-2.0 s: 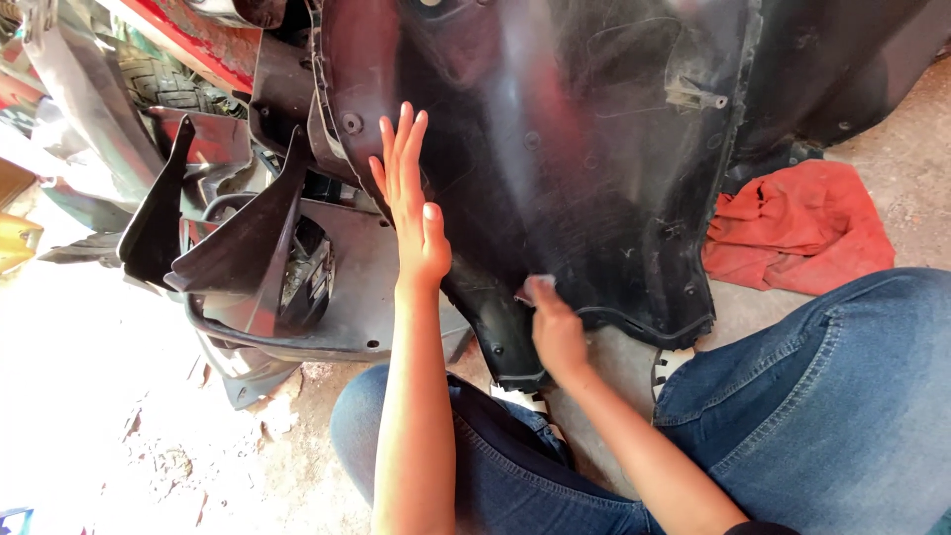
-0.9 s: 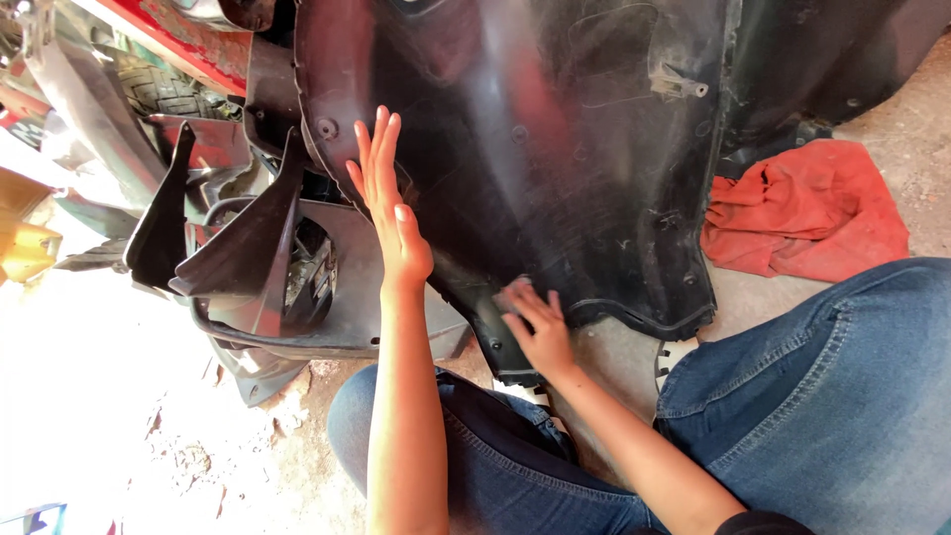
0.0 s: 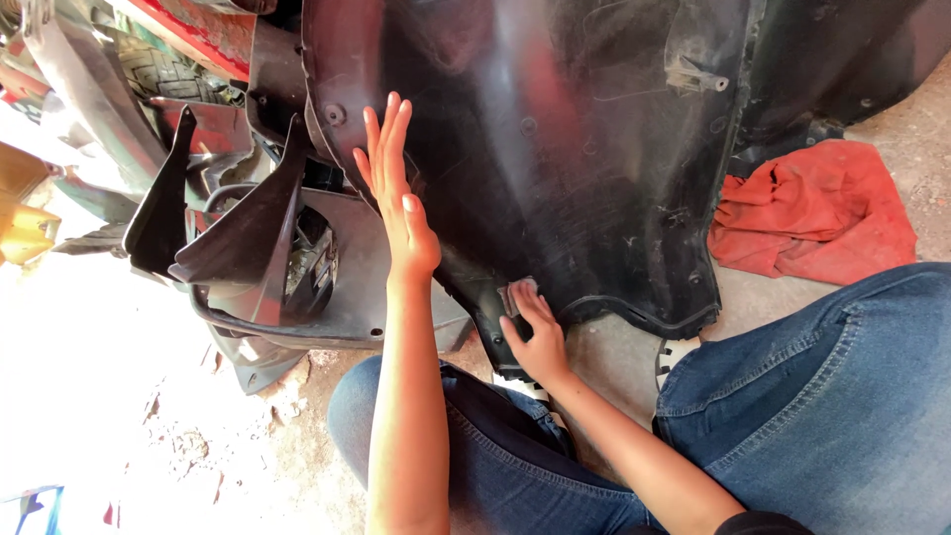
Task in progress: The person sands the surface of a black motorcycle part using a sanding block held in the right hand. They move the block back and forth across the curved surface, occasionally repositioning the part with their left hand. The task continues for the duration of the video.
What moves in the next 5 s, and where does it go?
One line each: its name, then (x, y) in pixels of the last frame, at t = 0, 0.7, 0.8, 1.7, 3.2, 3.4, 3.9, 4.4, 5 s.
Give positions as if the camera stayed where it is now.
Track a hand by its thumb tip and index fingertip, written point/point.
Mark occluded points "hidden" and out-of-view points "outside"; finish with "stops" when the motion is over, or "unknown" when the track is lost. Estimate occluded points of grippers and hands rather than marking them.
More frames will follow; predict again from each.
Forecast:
small sandpaper piece: (519, 296) (527, 292) (524, 291) (533, 277) (514, 296) (511, 308) (520, 300) (530, 302) (523, 313)
large black motorcycle panel: (553, 138) (551, 139) (549, 139) (546, 141) (539, 138) stops
left hand: (407, 192)/(400, 105) (410, 188)/(402, 106) (407, 188)/(402, 109) (408, 186)/(404, 109) (410, 179)/(403, 103) (407, 178)/(400, 107) stops
right hand: (503, 318)/(512, 283) (526, 313)/(528, 284) (522, 313)/(521, 284) (535, 300)/(531, 266) (523, 321)/(513, 286) (515, 334)/(504, 299) (526, 324)/(519, 290) (539, 331)/(537, 292) (526, 334)/(524, 303)

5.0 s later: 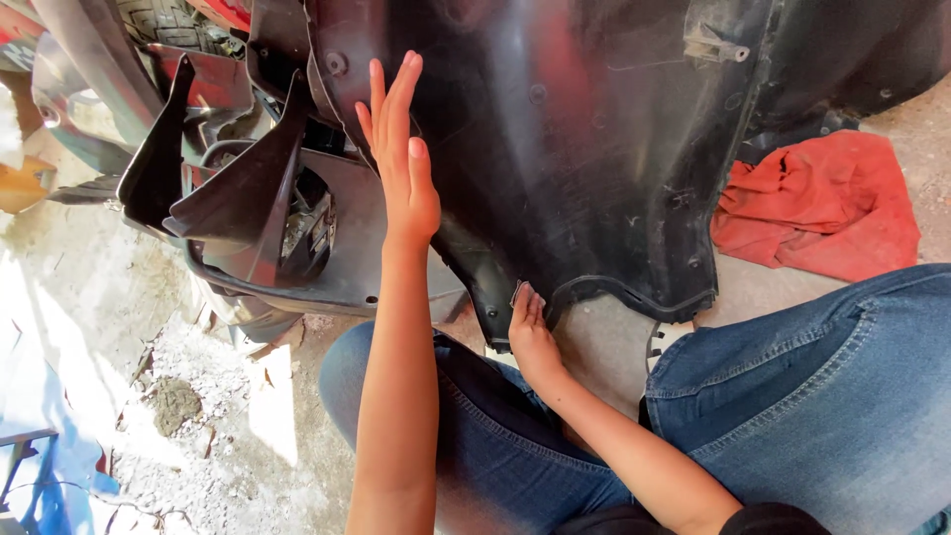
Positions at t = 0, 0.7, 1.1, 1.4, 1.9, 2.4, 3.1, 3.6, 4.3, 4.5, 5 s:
small sandpaper piece: (526, 296) (530, 291) (530, 287) (520, 280) (538, 279) (538, 273) (548, 265) (536, 253) (568, 215) (519, 240) (545, 211)
right hand: (527, 316)/(528, 285) (535, 315)/(532, 279) (535, 314)/(533, 277) (526, 312)/(521, 269) (539, 303)/(541, 266) (524, 293)/(536, 262) (535, 281)/(539, 259) (520, 275)/(522, 249) (551, 237)/(552, 211) (503, 270)/(504, 238) (531, 239)/(521, 220)

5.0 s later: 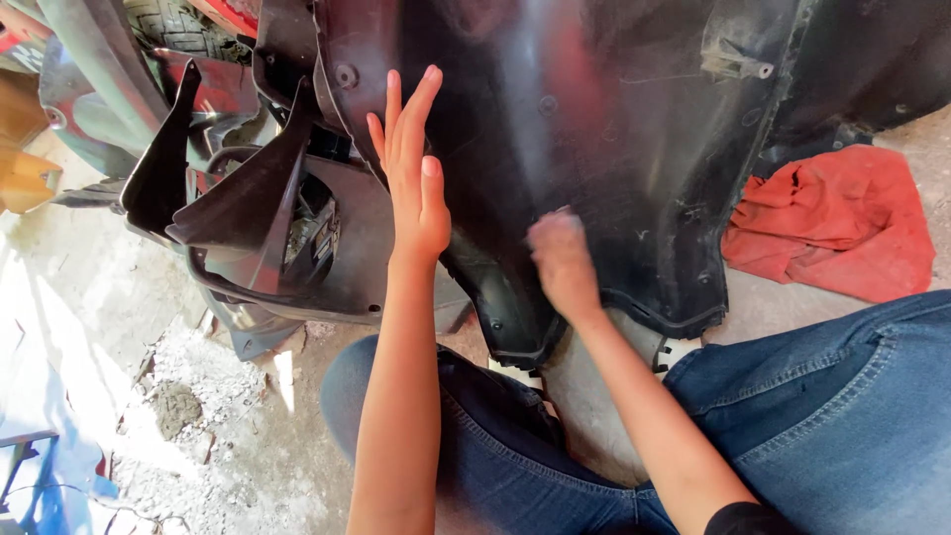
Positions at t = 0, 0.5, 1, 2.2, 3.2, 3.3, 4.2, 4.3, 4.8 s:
small sandpaper piece: (554, 226) (587, 195) (569, 200) (577, 180) (533, 198) (562, 166) (586, 121) (541, 149) (519, 162)
left hand: (430, 155)/(430, 80) (427, 156)/(429, 74) (426, 154)/(430, 73) (485, 156)/(446, 85) (425, 138)/(449, 95) (424, 137)/(444, 91) (426, 140)/(443, 89) (427, 144)/(444, 94) (424, 149)/(447, 100)
right hand: (540, 253)/(530, 234) (567, 220)/(567, 189) (546, 223)/(553, 190) (567, 216)/(556, 179) (517, 233)/(516, 195) (544, 203)/(540, 166) (559, 156)/(558, 118) (521, 187)/(517, 150) (505, 199)/(497, 163)

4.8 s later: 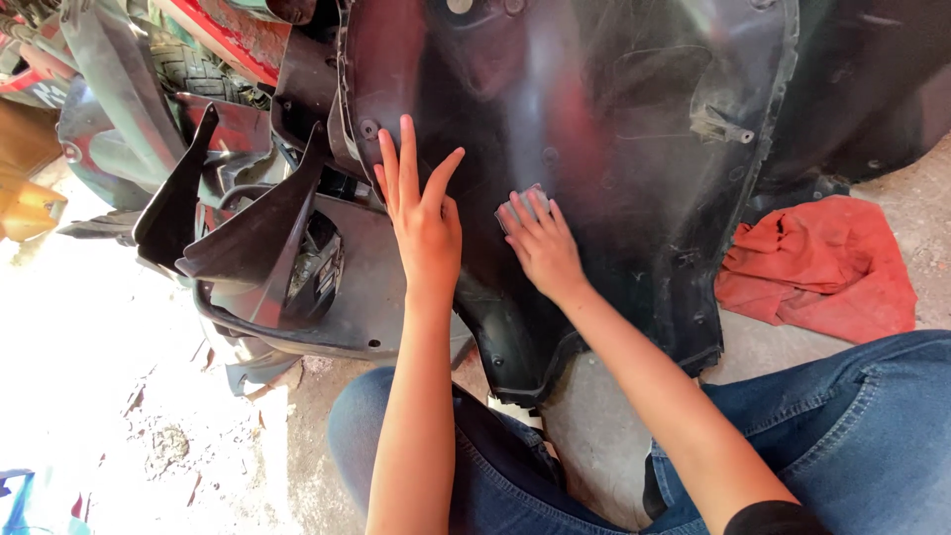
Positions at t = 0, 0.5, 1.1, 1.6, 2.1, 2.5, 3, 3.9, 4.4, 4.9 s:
small sandpaper piece: (523, 205) (536, 167) (531, 149) (496, 162) (527, 128) (531, 117) (528, 95) (512, 85) (545, 52) (526, 60)
left hand: (435, 196)/(458, 152) (438, 201)/(459, 150) (438, 207)/(462, 158) (441, 203)/(464, 159) (443, 205)/(465, 160) (442, 205)/(464, 164) (445, 205)/(469, 165) stops
right hand: (510, 239)/(502, 206) (520, 208)/(510, 172) (511, 185)/(506, 148) (480, 200)/(475, 161) (507, 164)/(506, 122) (513, 151)/(517, 105) (505, 126)/(508, 86) (490, 112)/(486, 77) (517, 79)/(519, 41) (516, 96)/(502, 50)

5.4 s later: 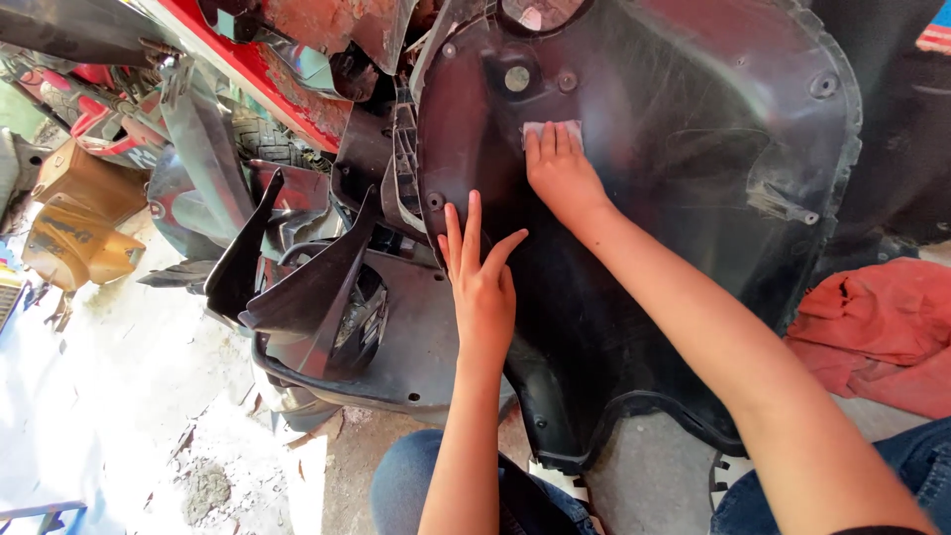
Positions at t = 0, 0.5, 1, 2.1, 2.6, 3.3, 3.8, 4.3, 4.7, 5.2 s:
small sandpaper piece: (553, 135) (562, 103) (552, 112) (506, 93) (498, 114) (495, 140) (513, 144) (485, 142) (489, 146) (522, 163)
left hand: (501, 258)/(522, 230) (499, 262)/(527, 227) (496, 265)/(530, 228) (499, 266)/(538, 231) (495, 267)/(534, 227) (494, 256)/(471, 201) stops
right hand: (543, 159)/(537, 128) (561, 126)/(553, 98) (542, 134)/(534, 107) (532, 130)/(510, 89) (520, 155)/(507, 106) (513, 181)/(505, 133) (510, 180)/(514, 130) (482, 162)/(486, 137) (488, 171)/(492, 147) (513, 177)/(517, 159)

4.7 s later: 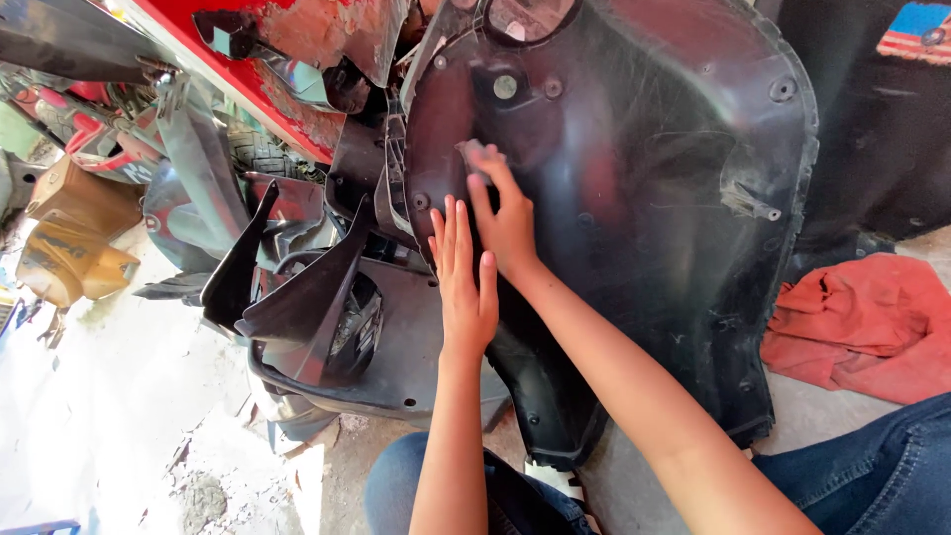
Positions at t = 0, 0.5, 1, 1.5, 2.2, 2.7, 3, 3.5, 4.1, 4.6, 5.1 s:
small sandpaper piece: (474, 155) (507, 170) (477, 186) (486, 194) (480, 203) (516, 187) (488, 203) (528, 198) (496, 225) (532, 240) (515, 262)
left hand: (488, 253)/(458, 206) (488, 264)/(461, 209) (480, 262)/(451, 205) (476, 264)/(449, 205) (481, 264)/(455, 203) (485, 264)/(460, 202) (482, 260)/(461, 200) (492, 260)/(472, 198) (490, 255)/(474, 197) (498, 248)/(479, 206) (499, 245)/(460, 193)
right hand: (474, 178)/(477, 155) (499, 184)/(503, 166) (471, 216)/(472, 192) (478, 224)/(481, 195) (466, 233)/(470, 199) (503, 209)/(506, 185) (475, 235)/(477, 205) (512, 218)/(519, 190) (489, 252)/(486, 223) (518, 261)/(517, 235) (502, 288)/(499, 265)

